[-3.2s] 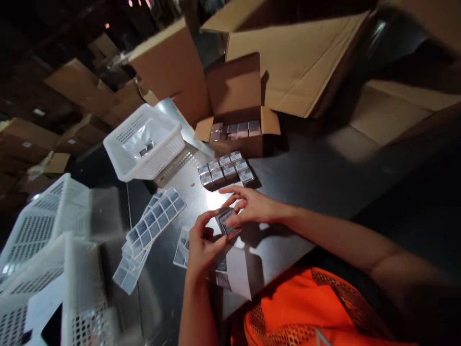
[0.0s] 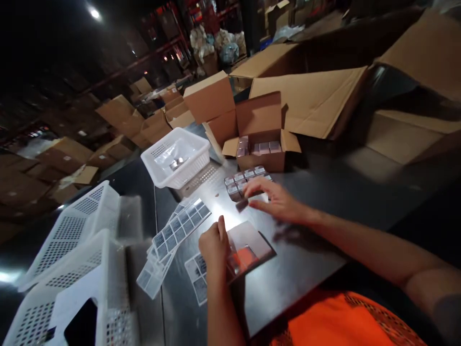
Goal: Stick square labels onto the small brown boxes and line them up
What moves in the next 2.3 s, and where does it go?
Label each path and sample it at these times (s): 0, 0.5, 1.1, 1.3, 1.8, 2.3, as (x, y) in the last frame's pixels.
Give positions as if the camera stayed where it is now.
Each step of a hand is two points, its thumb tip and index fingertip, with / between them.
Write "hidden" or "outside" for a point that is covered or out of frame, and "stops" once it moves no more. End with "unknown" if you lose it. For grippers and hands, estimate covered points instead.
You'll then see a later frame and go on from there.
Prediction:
small brown box: hidden (272, 199) (242, 219) stops
left hand: (222, 216)/(224, 237) (230, 217)/(238, 222) (246, 228)/(232, 211) stops
right hand: (250, 204)/(247, 196) (278, 199)/(268, 181) (247, 206)/(249, 200) (246, 214)/(247, 198) (245, 214)/(251, 198) (245, 214)/(252, 199)

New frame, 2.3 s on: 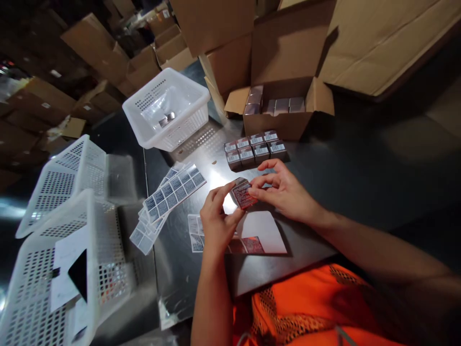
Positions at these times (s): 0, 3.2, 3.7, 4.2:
small brown box: (243, 193) (226, 180) (196, 186) (187, 188)
left hand: (243, 203)/(234, 183) (237, 190)/(212, 171) (208, 188)/(182, 178) (196, 192)/(181, 186)

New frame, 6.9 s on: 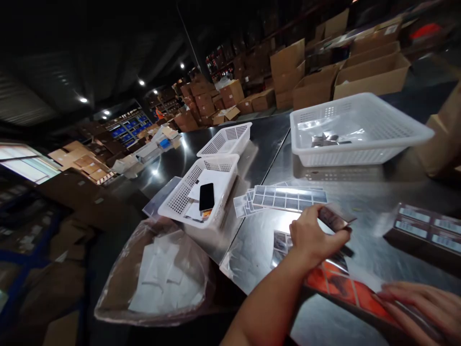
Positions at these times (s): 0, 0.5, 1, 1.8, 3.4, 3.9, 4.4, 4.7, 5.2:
small brown box: (334, 219) (345, 221) (376, 250) (413, 290) (421, 306) outside outside outside outside
square label: hidden hidden (441, 284) (453, 305) hidden hidden hidden hidden hidden
left hand: (349, 232)/(327, 206) (361, 237)/(333, 209) (388, 270)/(368, 234) (394, 296)/(393, 262) (440, 333)/(451, 282) unknown

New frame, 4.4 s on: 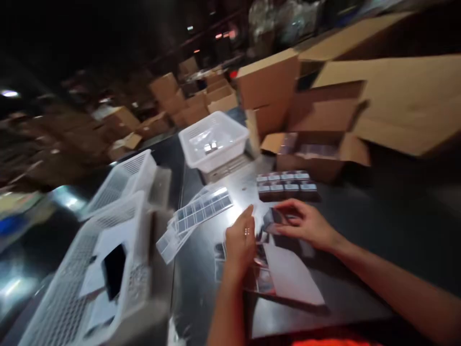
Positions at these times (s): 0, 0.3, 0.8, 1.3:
small brown box: (315, 183) (326, 166) (315, 133) (312, 139)

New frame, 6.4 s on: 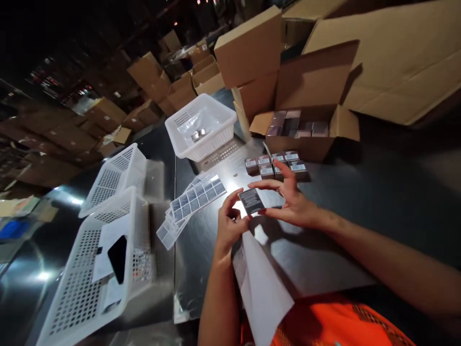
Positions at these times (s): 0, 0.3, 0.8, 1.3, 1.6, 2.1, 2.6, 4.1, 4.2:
small brown box: (251, 201) (251, 207) (249, 204) (247, 200) (257, 205) (258, 205) (258, 205) (217, 196) (216, 196)
glossy label backing sheet: (261, 286) (261, 286) (261, 286) (261, 286) (261, 286) (261, 286) (261, 286) hidden (244, 232)
square label: hidden hidden hidden (261, 190) (260, 203) (259, 205) (259, 205) hidden hidden
left hand: (249, 213)/(239, 189) (263, 218)/(248, 190) unknown

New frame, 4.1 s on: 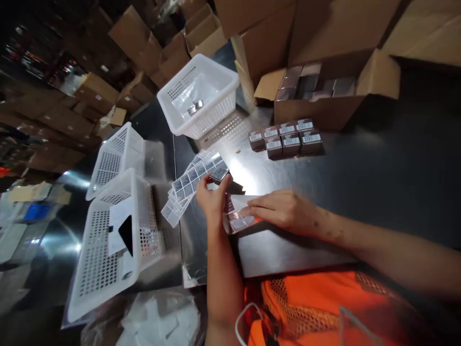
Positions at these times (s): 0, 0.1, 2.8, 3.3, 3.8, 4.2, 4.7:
small brown box: (219, 176) (218, 175) (229, 183) (231, 182) (209, 188) (238, 193) (231, 192)
glossy label backing sheet: hidden (246, 214) (247, 218) (251, 226) (253, 209) (264, 192) (257, 195)
left hand: (226, 175)/(213, 175) (224, 175)/(212, 175) (134, 192)/(127, 190) (235, 197)/(224, 172) (217, 186)/(205, 184) (251, 197)/(229, 189) (240, 196)/(223, 190)

